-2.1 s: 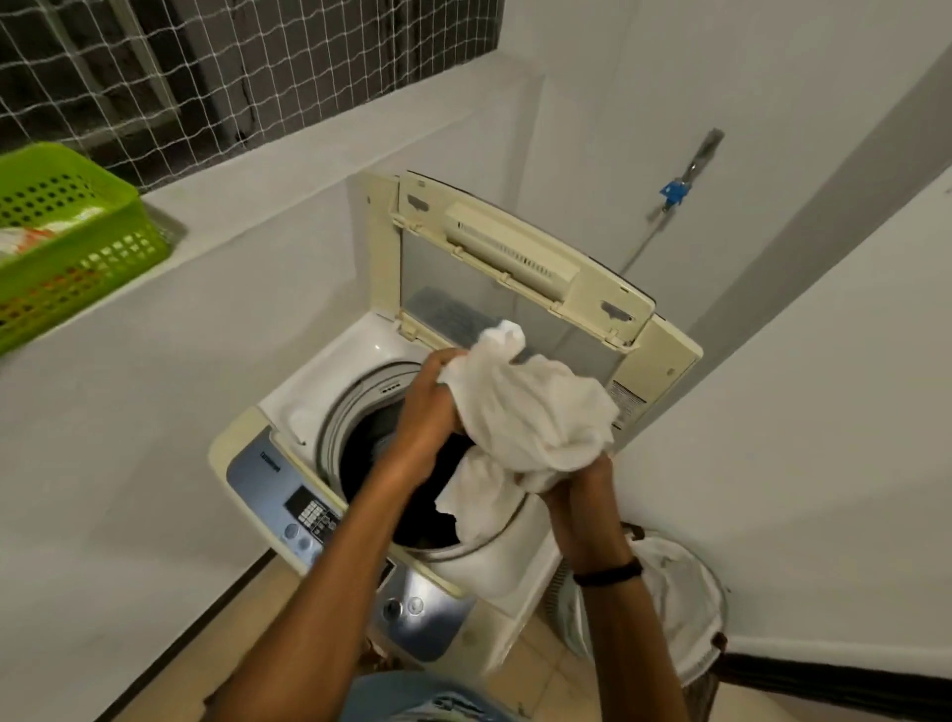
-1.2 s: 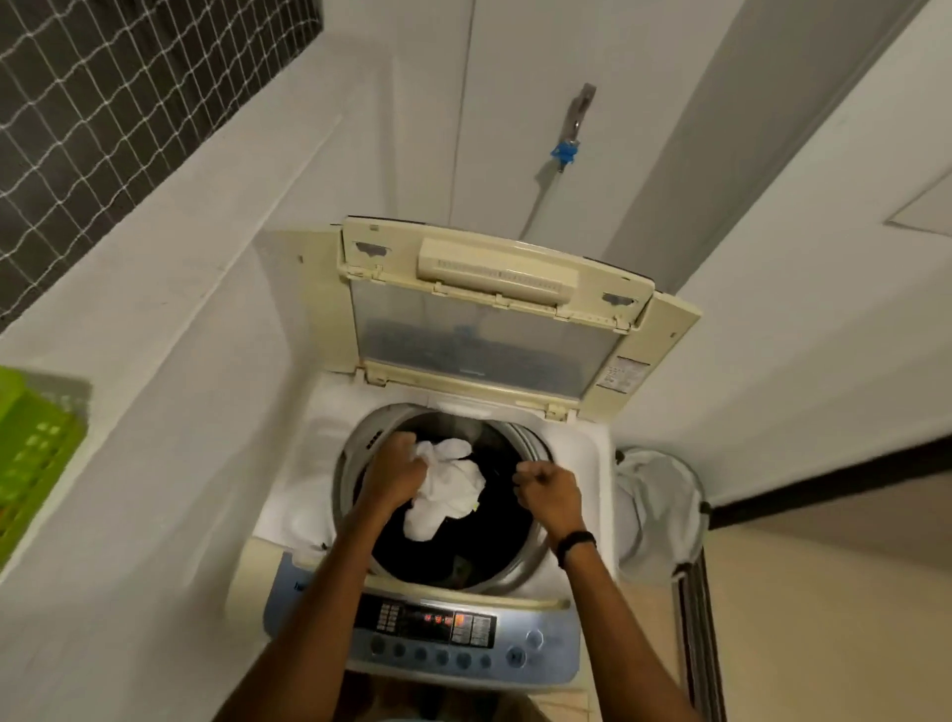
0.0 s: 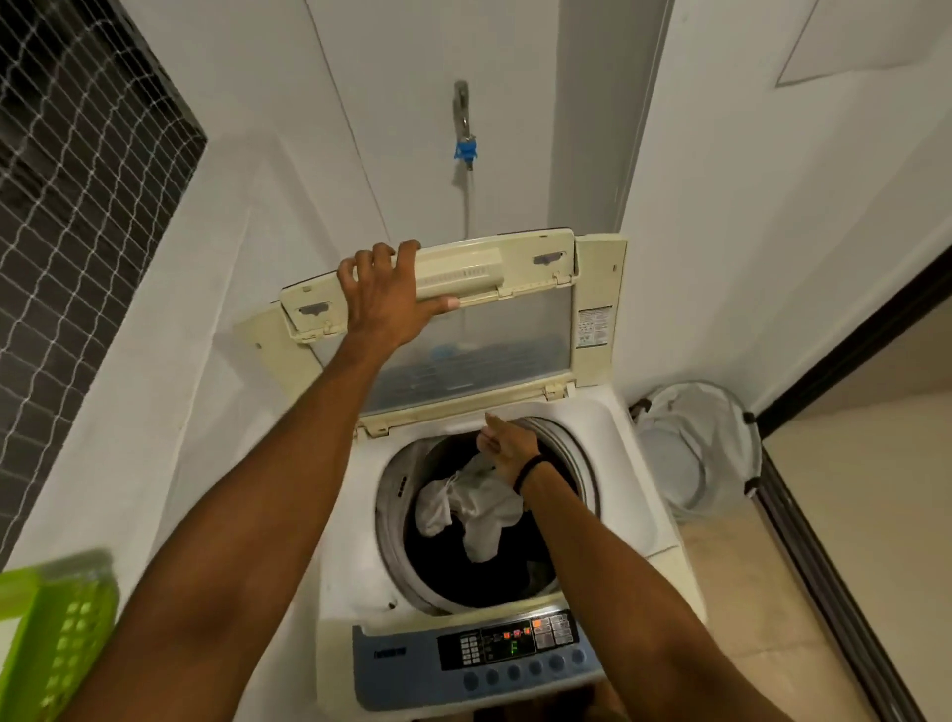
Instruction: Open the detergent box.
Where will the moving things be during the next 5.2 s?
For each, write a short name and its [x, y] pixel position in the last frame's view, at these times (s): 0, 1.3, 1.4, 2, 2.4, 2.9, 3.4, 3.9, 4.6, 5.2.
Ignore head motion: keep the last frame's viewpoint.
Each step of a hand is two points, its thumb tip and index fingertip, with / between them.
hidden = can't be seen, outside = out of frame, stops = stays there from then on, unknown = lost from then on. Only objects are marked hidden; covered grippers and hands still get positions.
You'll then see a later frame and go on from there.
left hand: [457, 301]/[414, 254] [460, 294]/[407, 245] [460, 292]/[408, 245] [459, 309]/[410, 246] [425, 376]/[406, 372] [453, 432]/[465, 435] [447, 430]/[457, 432] [448, 431]/[455, 430] [447, 442]/[456, 440] [445, 445]/[463, 460]
right hand: [488, 423]/[503, 432] [474, 428]/[473, 429] [474, 430]/[472, 430] [477, 424]/[476, 430] [478, 427]/[476, 430] [489, 423]/[482, 427] [488, 423]/[482, 429] [488, 423]/[482, 430] [490, 432]/[484, 440] [500, 426]/[502, 443]

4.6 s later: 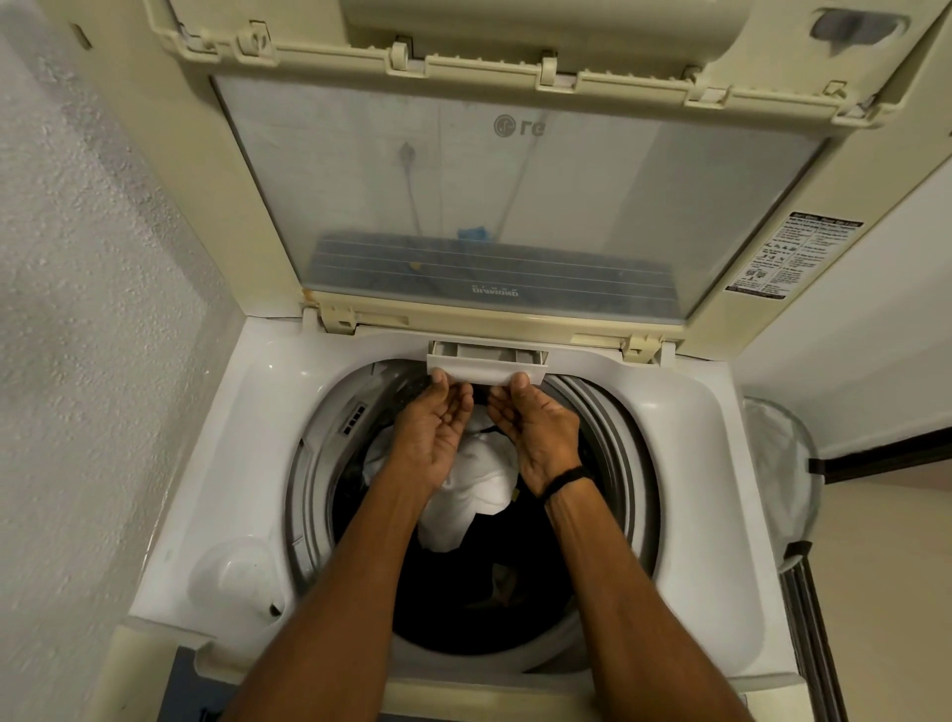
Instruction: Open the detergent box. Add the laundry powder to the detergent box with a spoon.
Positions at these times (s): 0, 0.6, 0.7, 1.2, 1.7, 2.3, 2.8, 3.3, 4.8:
left hand: [443, 376]/[457, 378] [439, 380]/[458, 412] [438, 387]/[457, 417] [437, 397]/[437, 457] [91, 578]/[139, 573] unknown
right hand: [513, 382]/[500, 391] [534, 377]/[530, 405] [531, 387]/[527, 420] [552, 388]/[541, 437] [471, 410]/[456, 476] unknown

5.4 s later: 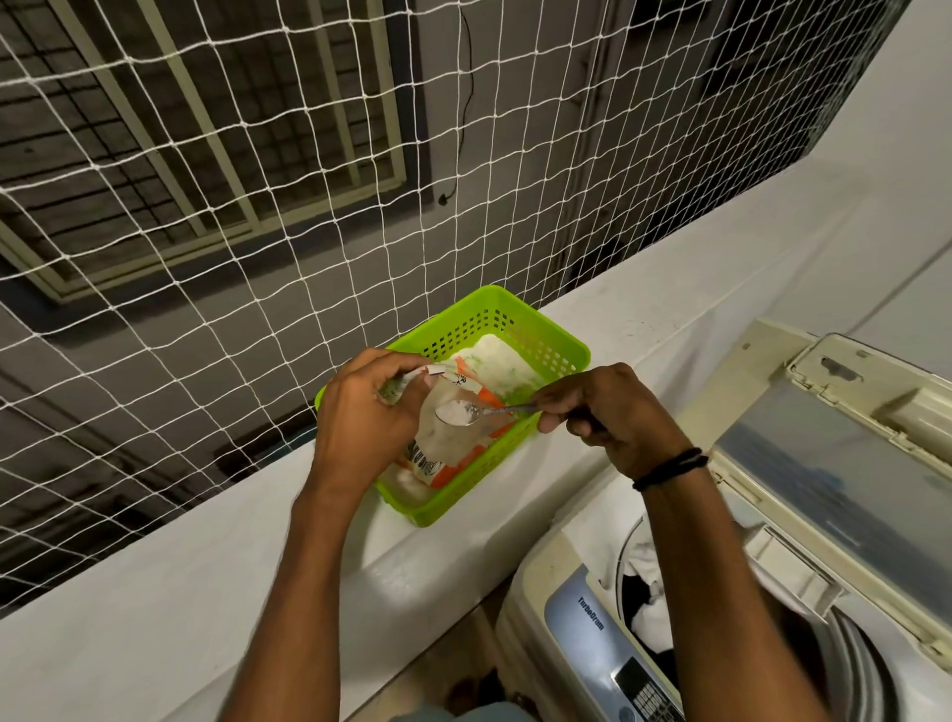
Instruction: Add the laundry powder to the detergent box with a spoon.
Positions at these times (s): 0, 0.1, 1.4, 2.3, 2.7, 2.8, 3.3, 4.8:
metal spoon: [491, 411] [493, 411] [821, 566] [821, 592] [830, 593] [824, 585] [724, 475] [453, 415]
white and orange laundry powder bag: [458, 414] [460, 414] [444, 394] [444, 394] [444, 394] [444, 394] [444, 394] [453, 414]
left hand: [430, 374]/[429, 364] [428, 375]/[430, 363] [688, 514]/[733, 494] [729, 579]/[751, 558] [727, 564]/[749, 540] [725, 552]/[746, 529] [651, 458]/[665, 438] [414, 357]/[415, 347]
right hand: [552, 409]/[538, 409] [551, 411]/[538, 410] [873, 632]/[854, 612] [844, 650]/[829, 621] [842, 633]/[840, 617] [844, 628]/[842, 609] [771, 521]/[754, 499] [477, 406]/[486, 402]

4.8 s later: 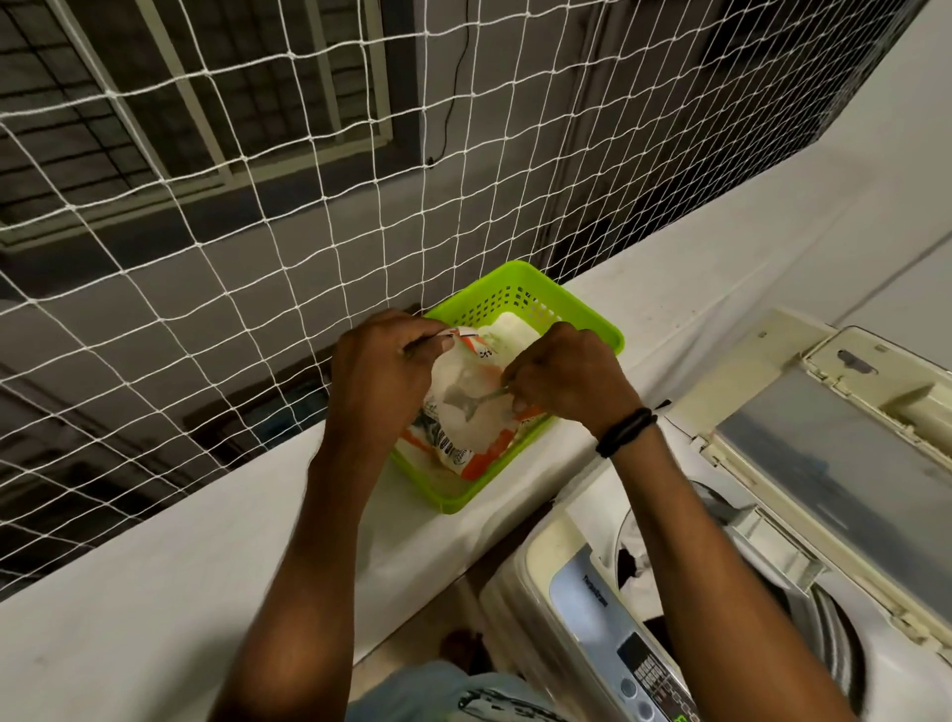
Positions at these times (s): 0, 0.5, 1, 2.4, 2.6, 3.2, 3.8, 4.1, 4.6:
metal spoon: [482, 399] [480, 399] [524, 404] [833, 568] [816, 567] [820, 564] [839, 582] [828, 546] [720, 448]
left hand: [446, 336]/[446, 326] [448, 341]/[447, 328] [452, 369]/[462, 340] [742, 521]/[748, 526] [739, 531]/[745, 537] [737, 530]/[729, 534] [745, 517]/[746, 529] [736, 512]/[746, 517] [668, 435]/[664, 417]
right hand: [511, 390]/[514, 385] [517, 385]/[517, 386] [592, 402]/[575, 395] [859, 614]/[853, 592] [833, 604]/[828, 584] [835, 613]/[835, 591] [858, 630]/[857, 616] [857, 599]/[849, 578] [784, 483]/[762, 469]

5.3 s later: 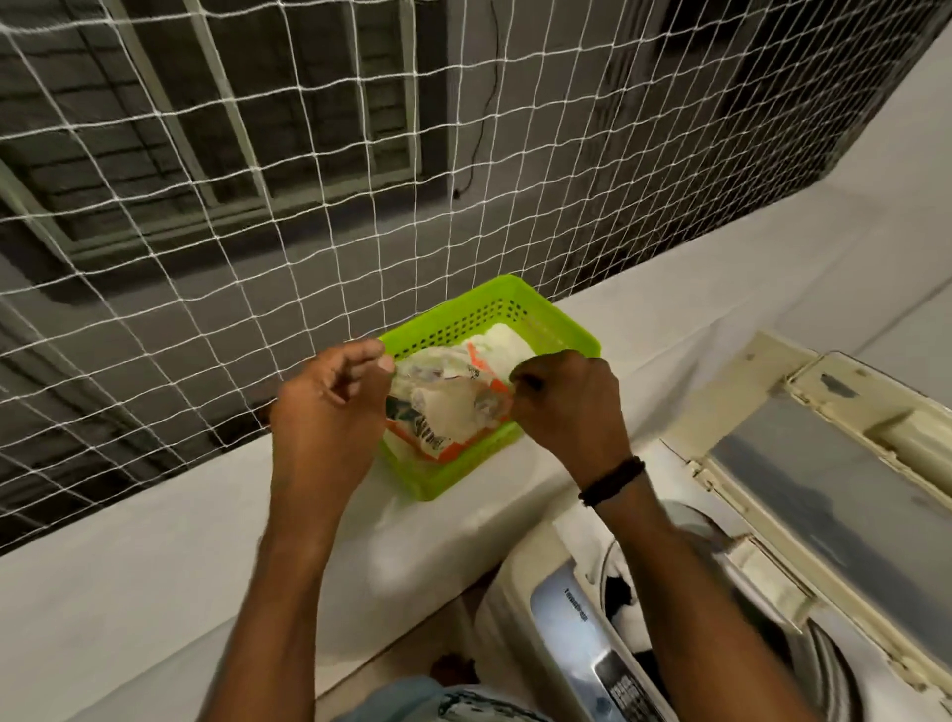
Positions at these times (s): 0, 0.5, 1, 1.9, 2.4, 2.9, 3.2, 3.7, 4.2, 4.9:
metal spoon: [564, 435] [473, 421] [485, 408] [725, 492] [839, 600] [806, 598] [819, 609] [815, 600] [734, 467] [580, 424]
left hand: [380, 360]/[382, 343] [389, 369]/[394, 356] [384, 366]/[392, 356] [651, 426]/[656, 417] [728, 547]/[734, 559] [718, 556]/[716, 567] [725, 558]/[726, 566] [743, 530]/[755, 535] [684, 403]/[688, 394] [401, 324]/[414, 319]
right hand: [528, 393]/[516, 394] [500, 392]/[491, 405] [538, 393]/[521, 393] [782, 541]/[764, 520] [865, 652]/[861, 629] [809, 633]/[810, 609] [837, 647]/[822, 632] [837, 646]/[835, 629] [773, 509]/[766, 492] [508, 408]/[493, 402]

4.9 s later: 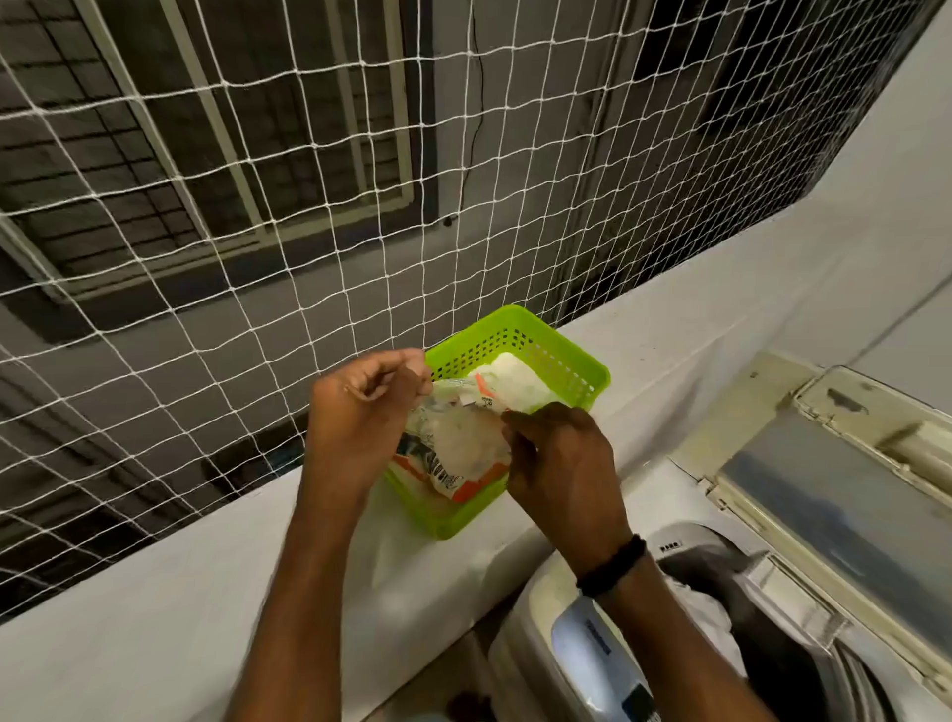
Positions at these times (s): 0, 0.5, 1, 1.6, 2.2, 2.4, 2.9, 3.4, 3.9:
metal spoon: [596, 453] [492, 429] [481, 442] [472, 452] [526, 440] [558, 439] [750, 514] [898, 629] [824, 624]
left hand: [415, 363]/[428, 358] [416, 369]/[425, 362] [418, 382]/[423, 373] [414, 382]/[420, 372] [436, 376]/[442, 364] [461, 368]/[467, 357] [680, 428]/[682, 422] [772, 550]/[778, 558] [753, 602]/[758, 580]
right hand: [523, 441]/[507, 435] [521, 442]/[513, 442] [518, 427]/[510, 429] [518, 437]/[499, 447] [592, 458]/[574, 441] [620, 466]/[603, 449] [827, 572]/[808, 551] [935, 693]/[931, 666] [842, 653]/[836, 646]

